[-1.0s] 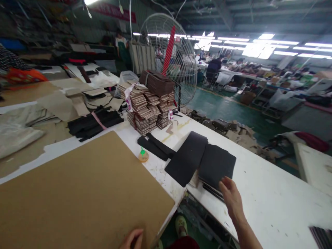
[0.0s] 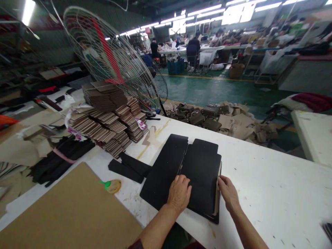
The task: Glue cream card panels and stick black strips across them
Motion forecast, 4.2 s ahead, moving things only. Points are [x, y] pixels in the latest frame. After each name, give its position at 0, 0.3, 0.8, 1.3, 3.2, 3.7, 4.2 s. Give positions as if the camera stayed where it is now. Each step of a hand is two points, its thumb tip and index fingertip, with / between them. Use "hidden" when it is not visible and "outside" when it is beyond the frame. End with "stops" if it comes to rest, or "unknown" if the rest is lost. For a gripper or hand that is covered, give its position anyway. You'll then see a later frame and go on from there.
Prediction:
stack of black-and-cream card panels: [200, 178] [201, 177] [202, 180] [202, 180] hidden hidden outside
left hand: [190, 186]/[191, 182] [199, 192]/[194, 173] [202, 208]/[190, 174] [198, 196]/[189, 177] unknown
right hand: [218, 177]/[218, 176] [216, 153]/[220, 150] [215, 152]/[215, 149] unknown

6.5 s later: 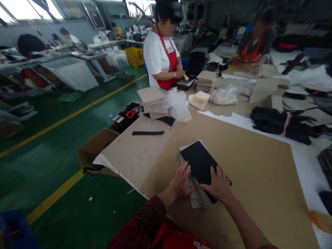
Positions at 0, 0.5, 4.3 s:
cream card panel: [204, 168] [204, 165] [274, 138]
left hand: [194, 187]/[190, 166] [193, 186]/[191, 167] [191, 173]/[194, 161]
right hand: [202, 183]/[212, 167] [196, 177]/[211, 167] [253, 142]/[256, 137]

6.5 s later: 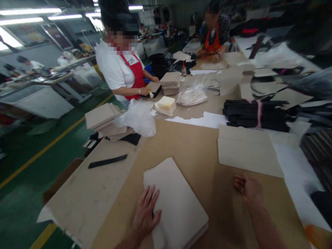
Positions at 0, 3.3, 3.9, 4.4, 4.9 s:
glue bottle with green nozzle: [317, 237] [317, 237] outside outside outside
right hand: [240, 174]/[241, 176] [264, 202]/[265, 204] [315, 227]/outside [198, 199]/[199, 190] [183, 193]/[184, 185]

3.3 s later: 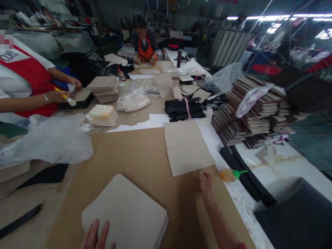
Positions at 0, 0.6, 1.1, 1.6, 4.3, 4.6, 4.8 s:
cream card panel: hidden hidden hidden hidden [128, 225] [135, 219] [142, 213]
right hand: [201, 173]/[204, 173] [226, 172]/[238, 174] [155, 202]/[156, 192] [139, 206]/[141, 196] [141, 204]/[141, 194] unknown

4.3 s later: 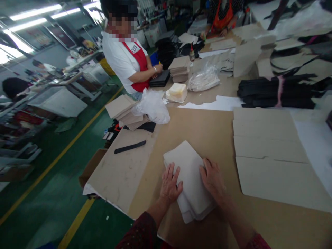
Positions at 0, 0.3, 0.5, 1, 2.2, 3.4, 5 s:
cream card panel: [190, 176] [199, 175] [208, 174] [293, 217] [290, 211] stops
cream card panel: hidden hidden hidden hidden [193, 177] [186, 175] outside

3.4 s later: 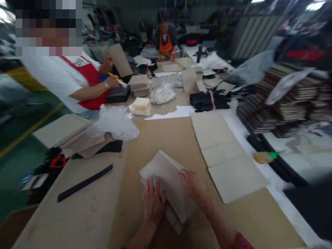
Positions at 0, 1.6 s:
cream card panel: [169, 183] [261, 204]
right hand: [182, 175]/[182, 181] [248, 210]/[253, 205]

